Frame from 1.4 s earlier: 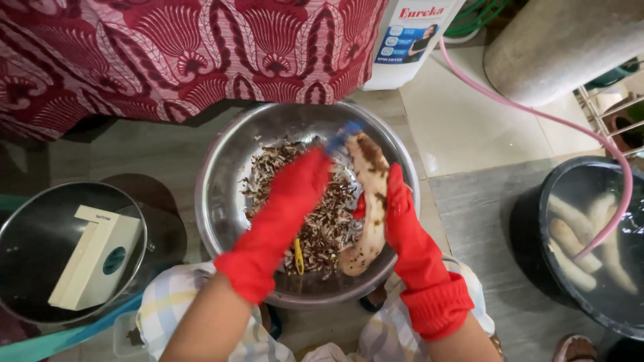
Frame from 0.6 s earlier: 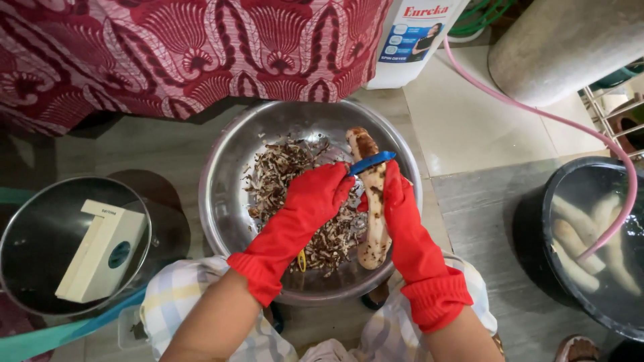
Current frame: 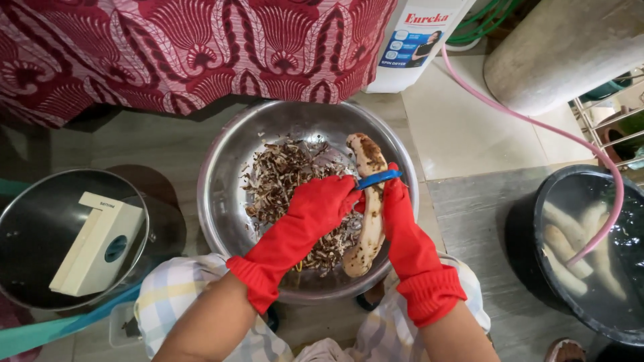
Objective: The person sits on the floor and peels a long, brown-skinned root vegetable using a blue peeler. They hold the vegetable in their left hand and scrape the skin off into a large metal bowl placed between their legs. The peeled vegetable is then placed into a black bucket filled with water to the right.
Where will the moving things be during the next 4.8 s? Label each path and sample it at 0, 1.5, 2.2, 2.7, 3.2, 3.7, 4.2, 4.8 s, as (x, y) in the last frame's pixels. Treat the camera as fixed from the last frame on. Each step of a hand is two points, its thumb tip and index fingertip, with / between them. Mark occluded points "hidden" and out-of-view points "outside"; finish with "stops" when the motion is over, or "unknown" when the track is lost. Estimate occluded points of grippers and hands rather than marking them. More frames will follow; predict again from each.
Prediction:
long curved root vegetable: (372, 206) (370, 195) (372, 186) (374, 196) (377, 204) (379, 204) (385, 203) (389, 201)
blue peeler: (370, 180) (348, 149) (355, 158) (353, 140) (369, 173) (340, 139) (326, 132) (341, 136)
left hand: (357, 200)/(345, 196) (344, 172)/(337, 176) (341, 177)/(338, 177) (345, 166)/(344, 166) (371, 190)/(373, 191) (354, 162)/(343, 169) (335, 150)/(338, 154) (341, 155)/(339, 154)
right hand: (393, 170)/(372, 170) (389, 179)/(370, 182) (384, 176)/(367, 171) (397, 193)/(385, 179) (398, 183)/(401, 165) (393, 183)/(405, 167) (420, 194)/(389, 193) (416, 167)/(378, 175)

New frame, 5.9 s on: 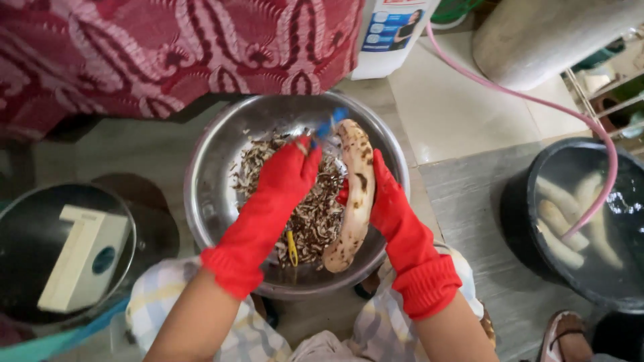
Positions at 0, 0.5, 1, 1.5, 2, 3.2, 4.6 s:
long curved root vegetable: (360, 195) (352, 184) (340, 187) (347, 193) (352, 186) (309, 184) (411, 159)
blue peeler: (324, 130) (340, 150) (311, 138) (318, 142) (341, 163) (280, 152) (352, 152)
left hand: (323, 151)/(315, 148) (329, 173)/(324, 162) (307, 161)/(300, 166) (314, 165)/(309, 164) (329, 183)/(325, 167) (312, 152)/(299, 164) (350, 174)/(342, 169)
right hand: (387, 150)/(355, 161) (333, 178)/(343, 152) (323, 208)/(332, 174) (322, 209)/(327, 176) (326, 199)/(330, 177) (318, 221)/(328, 161) (423, 143)/(431, 142)

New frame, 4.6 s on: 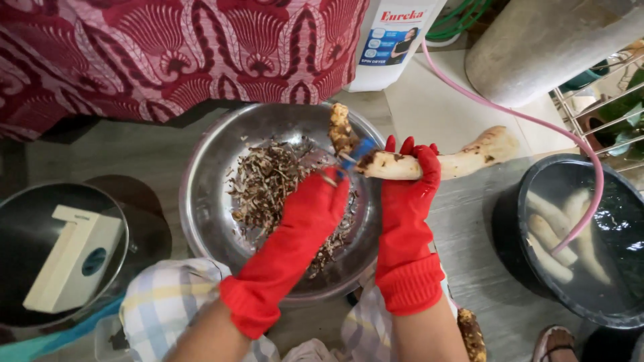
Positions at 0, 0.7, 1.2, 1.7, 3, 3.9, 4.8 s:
long curved root vegetable: (411, 168) (415, 182) (418, 183) (411, 186) (393, 192) (398, 191) (403, 195)
blue peeler: (353, 159) (320, 155) (319, 150) (325, 154) (310, 168) (328, 174) (310, 162)
left hand: (350, 181)/(343, 176) (318, 179)/(310, 184) (320, 174)/(311, 175) (330, 182)/(321, 176) (313, 203)/(320, 187) (331, 205)/(323, 199) (311, 182)/(307, 185)
right hand: (422, 152)/(430, 152) (425, 162)/(424, 178) (432, 166)/(433, 178) (429, 169)/(430, 182) (412, 168)/(412, 178) (414, 168)/(414, 179) (420, 172)/(420, 183)

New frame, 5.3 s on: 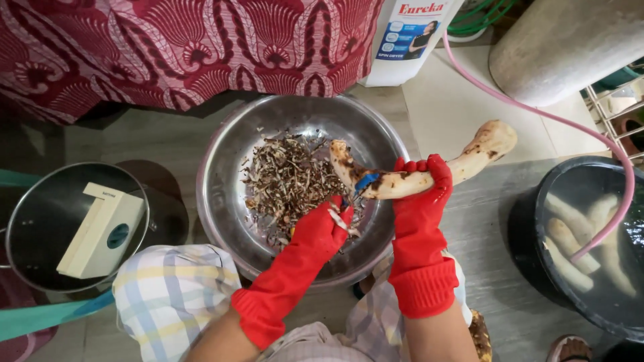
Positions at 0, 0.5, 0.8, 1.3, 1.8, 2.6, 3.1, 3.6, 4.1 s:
long curved root vegetable: (418, 181) (416, 181) (440, 177) (429, 175) (424, 176) (414, 178) (396, 183) (419, 172) (408, 190)
blue peeler: (360, 186) (353, 167) (365, 178) (367, 178) (336, 154) (331, 155) (337, 178) (350, 189) (309, 167)
left hand: (352, 211)/(343, 204) (347, 195)/(347, 200) (357, 203)/(350, 199) (358, 201)/(361, 209) (331, 174)/(320, 176) (322, 175)/(318, 176) (331, 195)/(319, 201) (347, 209)/(344, 202) (305, 187)/(297, 184)
right hand: (435, 163)/(430, 174) (426, 164)/(437, 156) (415, 169)/(432, 162) (391, 167)/(410, 162) (382, 178)/(405, 167) (367, 184)/(386, 175) (350, 193)/(362, 179) (387, 169)/(406, 158) (416, 168)/(428, 164)

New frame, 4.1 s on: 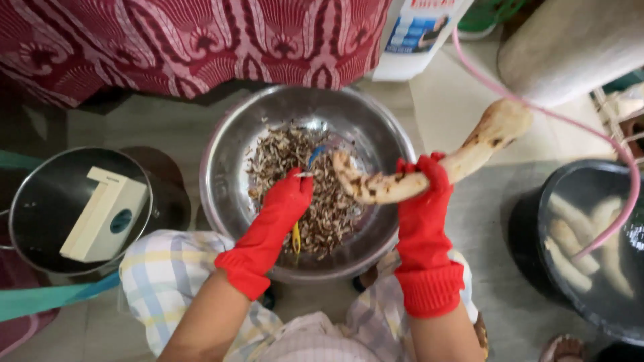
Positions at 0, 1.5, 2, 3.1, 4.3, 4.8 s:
long curved root vegetable: (415, 184) (419, 183) (420, 182) (459, 177) (438, 182) (428, 179)
blue peeler: (314, 158) (342, 181) (331, 178) (336, 152) (367, 173) (370, 178)
left hand: (310, 178)/(301, 175) (335, 203)/(325, 199) (333, 199)/(331, 196) (333, 177)/(327, 170) (360, 199)/(357, 200) (362, 192)/(362, 206)
right hand: (423, 162)/(436, 158) (424, 164)/(437, 159) (438, 161)/(439, 169) (439, 163)/(451, 161) (392, 177)/(422, 172) (377, 181)/(399, 174)

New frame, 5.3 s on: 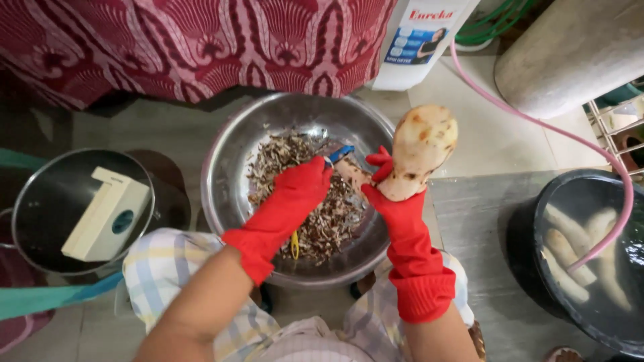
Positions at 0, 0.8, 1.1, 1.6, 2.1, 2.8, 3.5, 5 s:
long curved root vegetable: (406, 179) (388, 192) (374, 196) (354, 208) (377, 167) (381, 189) (374, 189) (368, 195)
blue peeler: (335, 157) (312, 155) (305, 179) (301, 138) (288, 68) (374, 153) (367, 144) (370, 141)
left hand: (328, 159)/(323, 164) (316, 184)/(306, 173) (321, 160)/(323, 171) (330, 129)/(326, 138) (334, 65)/(318, 55) (360, 167)/(353, 163) (358, 159)/(349, 157) (363, 155)/(351, 158)
right hand: (361, 187)/(374, 175) (354, 191)/(355, 172) (355, 187)/(347, 171) (329, 215)/(341, 197) (400, 189)/(363, 163) (374, 172)/(370, 152) (365, 170)/(376, 149) (357, 168)/(392, 145)

